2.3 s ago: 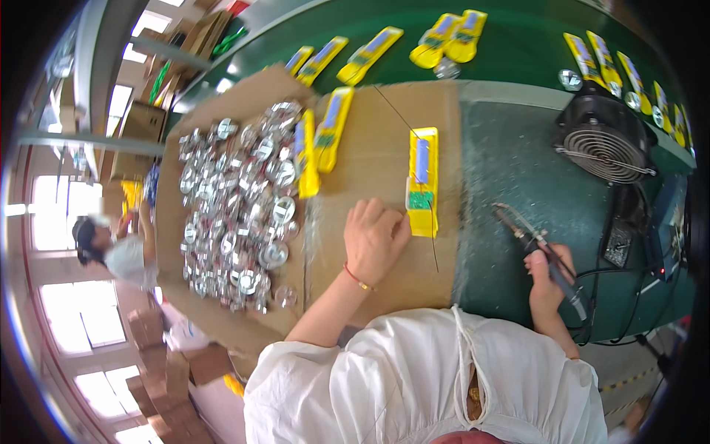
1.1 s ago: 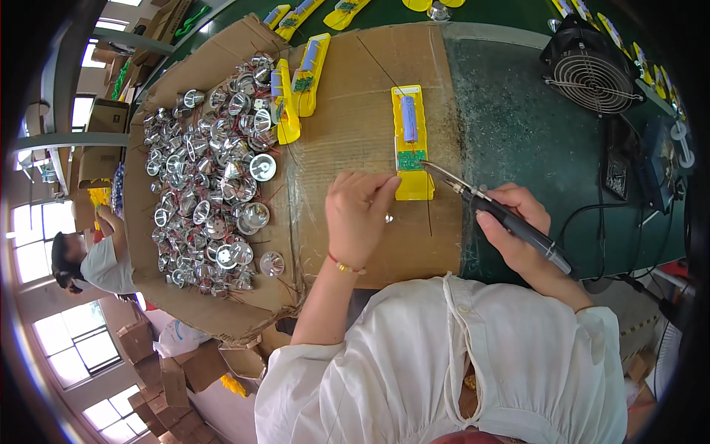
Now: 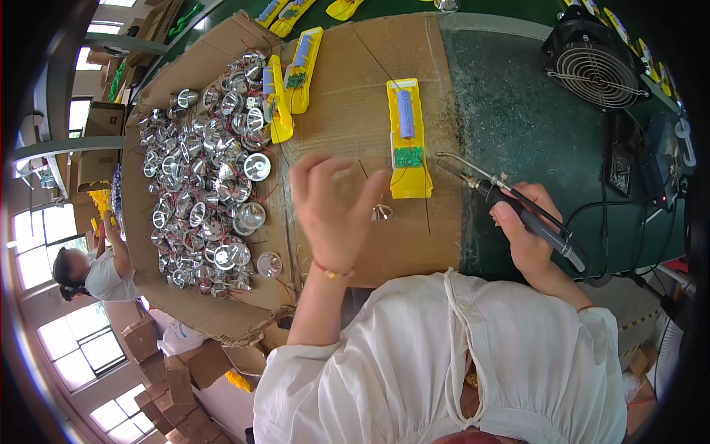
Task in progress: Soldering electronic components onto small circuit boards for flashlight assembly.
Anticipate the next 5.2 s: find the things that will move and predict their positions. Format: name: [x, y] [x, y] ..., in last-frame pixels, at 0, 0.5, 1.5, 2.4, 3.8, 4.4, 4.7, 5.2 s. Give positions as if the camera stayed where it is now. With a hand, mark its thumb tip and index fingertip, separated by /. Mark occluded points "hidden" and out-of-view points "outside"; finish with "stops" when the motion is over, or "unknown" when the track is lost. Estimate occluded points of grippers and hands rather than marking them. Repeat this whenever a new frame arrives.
soldering iron: [516, 209] [497, 200] [525, 199] [523, 201] [511, 211] [482, 201] [482, 198] [506, 206]
yellow flashlight housing with circuit board: [407, 139] [407, 139] [397, 145] outside stops
silver LED reflector with wires: hidden hidden hidden hidden [326, 222] [374, 224] stops
left hand: [369, 166]/[352, 165] [400, 173]/[393, 179] [394, 180]/[386, 183] outside [327, 181]/[331, 179] [387, 172]/[382, 176] [388, 173]/[383, 178] [385, 172]/[377, 177]
right hand: [496, 206]/[504, 196] [473, 197]/[480, 190] [507, 192]/[511, 188] [504, 201]/[517, 193] [488, 210]/[495, 198] [457, 199]/[467, 189] [458, 191]/[464, 185] [489, 198]/[491, 187]

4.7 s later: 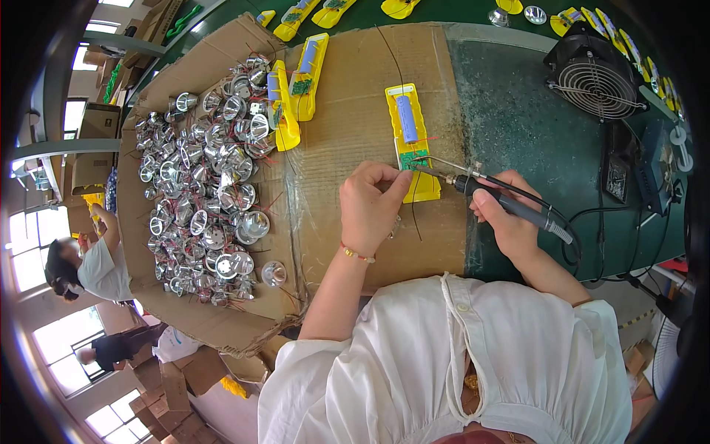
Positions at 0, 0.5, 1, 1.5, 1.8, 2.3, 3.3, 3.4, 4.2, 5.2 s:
soldering iron: [499, 200] [522, 207] [525, 216] [508, 208] [504, 208] [526, 209] [541, 214] [541, 214] [547, 191] [497, 227]
yellow flashlight housing with circuit board: [401, 7] [401, 7] [401, 7] [401, 7] [401, 7] [401, 7] outside outside [421, 162] [421, 162]
silver LED reflector with wires: [396, 224] [395, 228] [391, 227] [417, 228] [416, 226] [417, 226] [512, 14] stops
left hand: [405, 175]/[399, 180] [403, 173]/[394, 179] [370, 188]/[361, 192] [408, 184]/[402, 183] [410, 184]/[404, 185] [407, 183]/[402, 186] [451, 7]/outside [448, 14]/outside [243, 153]/[234, 151] [402, 193]/[396, 197]
right hand: [477, 193]/[481, 187] [507, 199]/[508, 189] [507, 209]/[510, 198] [485, 205]/[491, 198] [480, 203]/[486, 197] [507, 200]/[509, 192] [523, 212]/[530, 203] [523, 212]/[530, 203] [543, 191]/[542, 183] [477, 223]/[483, 214]

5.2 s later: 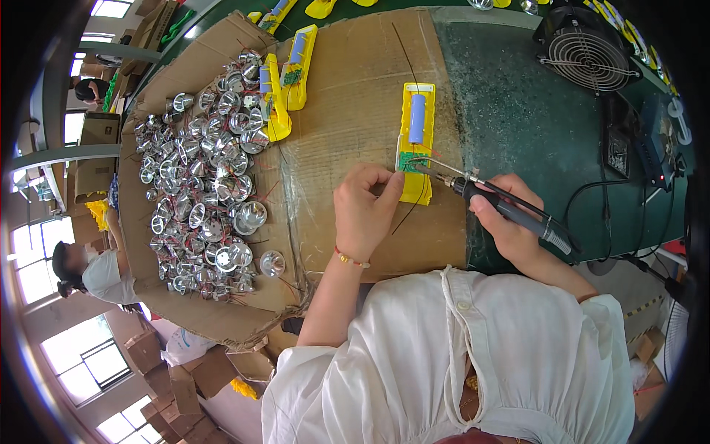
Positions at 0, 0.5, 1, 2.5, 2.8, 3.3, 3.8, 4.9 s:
soldering iron: [497, 203] [510, 205] [515, 209] [544, 193] [539, 194] [540, 189] [546, 173] [546, 181]
yellow flashlight housing with circuit board: [416, 143] [416, 143] [416, 143] [420, 138] outside outside stops
yellow flashlight housing with circuit board: outside outside outside outside outside [401, 36] [409, 145] [409, 145]
silver LED reflector with wires: hidden hidden [398, 213] [424, 201] [458, 30] outside stops
left hand: [398, 176]/[392, 180] [399, 175]/[393, 179] [392, 177]/[389, 174] [393, 185]/[390, 186] [431, 20]/[416, 22] [405, 72]/[397, 44] [250, 170]/[218, 173] [301, 184]/[308, 172]
right hand: [475, 200]/[482, 192] [488, 201]/[496, 190] [492, 209]/[500, 196] [527, 191]/[532, 184] [519, 188]/[527, 181] [521, 184]/[527, 179] [536, 170]/[537, 164] [533, 176]/[534, 168]

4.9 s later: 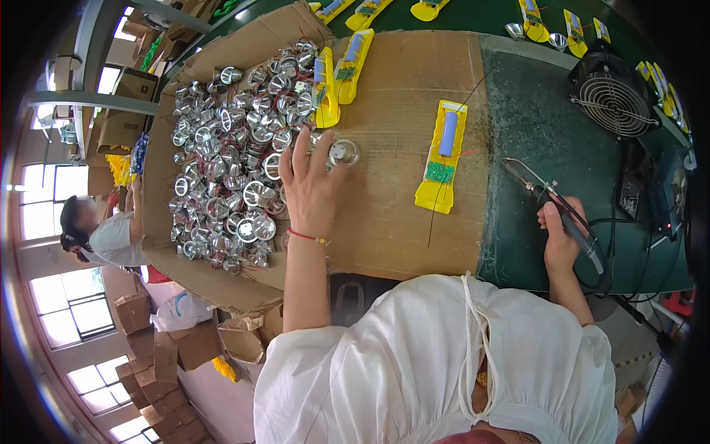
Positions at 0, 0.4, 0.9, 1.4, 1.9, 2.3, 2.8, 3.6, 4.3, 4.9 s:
soldering iron: [560, 211] [557, 218] [523, 229] [508, 238] [530, 233] [529, 234] [522, 229] [527, 222] [529, 223] [561, 219]
yellow flashlight housing with circuit board: [442, 157] [442, 157] [442, 157] [442, 157] [442, 157] [442, 157] [442, 157] [442, 157] [442, 157] [488, 89]
silver LED reflector with wires: [344, 153] [355, 140] hidden hidden hidden [428, 207] hidden hidden hidden [493, 124]
left hand: [336, 173]/[344, 163] [347, 162]/[347, 155] [423, 193]/[420, 192] [425, 192]/[421, 193] [425, 191]/[421, 193] [403, 189]/[408, 181] [426, 190]/[418, 194] [429, 183]/[418, 192] [428, 182]/[417, 191] [450, 115]/[443, 119]
right hand: [549, 203]/[551, 197] [547, 214]/[549, 206] [499, 227]/[506, 218] [488, 226]/[496, 219] [508, 227]/[518, 214] [511, 229]/[519, 217] [501, 221]/[508, 213] [505, 211]/[508, 206] [508, 214]/[513, 206] [545, 210]/[550, 206]

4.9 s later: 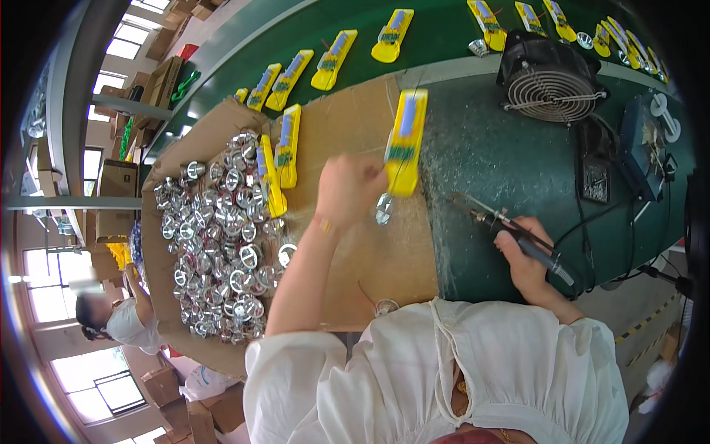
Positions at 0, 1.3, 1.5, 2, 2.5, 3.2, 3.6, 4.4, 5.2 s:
soldering iron: [519, 236] [522, 229] [518, 231] [508, 247] [473, 253] [485, 251] [485, 254] [481, 254] [519, 234]
yellow flashlight housing with circuit board: [405, 142] [499, 27] stops
yellow flashlight housing with circuit board: [392, 34] [392, 34] [392, 34] [392, 34] [392, 34] [392, 34] [392, 34] [392, 34] [398, 185]
silver LED reflector with wires: [384, 209] [483, 48] stops
silver LED reflector with wires: [386, 307] [394, 287] [383, 289] [356, 282] [379, 268] [380, 266] [379, 261] [391, 270] [392, 252]
left hand: [384, 171]/[381, 175] [382, 265]/[376, 270] [357, 255]/[352, 257] [357, 258]/[353, 246] [381, 228]/[379, 229] [383, 228]/[381, 232] [378, 227]/[374, 228] [392, 232]/[388, 230] [381, 215]/[380, 215]
right hand: [499, 235]/[506, 226] [505, 223]/[508, 215] [503, 225]/[507, 217] [491, 248]/[495, 237] [448, 249]/[455, 237] [461, 244]/[467, 236] [460, 252]/[468, 241] [459, 249]/[465, 240] [503, 230]/[508, 224]

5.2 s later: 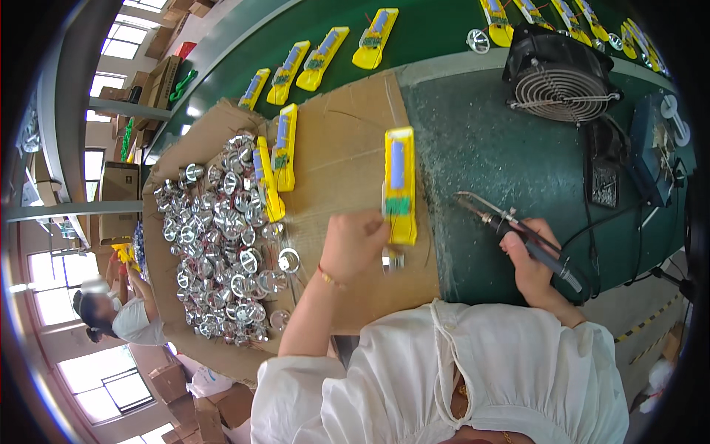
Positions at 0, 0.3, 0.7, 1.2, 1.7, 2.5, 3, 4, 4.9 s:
soldering iron: [524, 240] [523, 241] [523, 240] [528, 223] [491, 269] [468, 256] [486, 258] [472, 261] [519, 238]
yellow flashlight housing with circuit board: [399, 186] [437, 19] stops
yellow flashlight housing with circuit board: [375, 38] [380, 34] [363, 120] [387, 206] [387, 206] [387, 206] [387, 206] [387, 206] [395, 183]
silver LED reflector with wires: [392, 260] [437, 46] stops
silver LED reflector with wires: [288, 261] [288, 261] [288, 261] [288, 261] hidden hidden hidden hidden [387, 254]
left hand: [381, 218]/[380, 218] [381, 30]/[358, 14] [374, 157]/[369, 124] [299, 282]/[295, 270] [368, 244]/[367, 242] [377, 238]/[376, 240] [374, 235]/[373, 237] [386, 238]/[382, 238] [385, 215]/[380, 219]
right hand: [508, 236]/[513, 229] [502, 239]/[509, 232] [501, 234]/[507, 228] [519, 217]/[519, 211] [468, 265]/[475, 253] [440, 251]/[448, 244] [463, 253]/[469, 243] [446, 258]/[454, 250] [498, 231]/[504, 225]

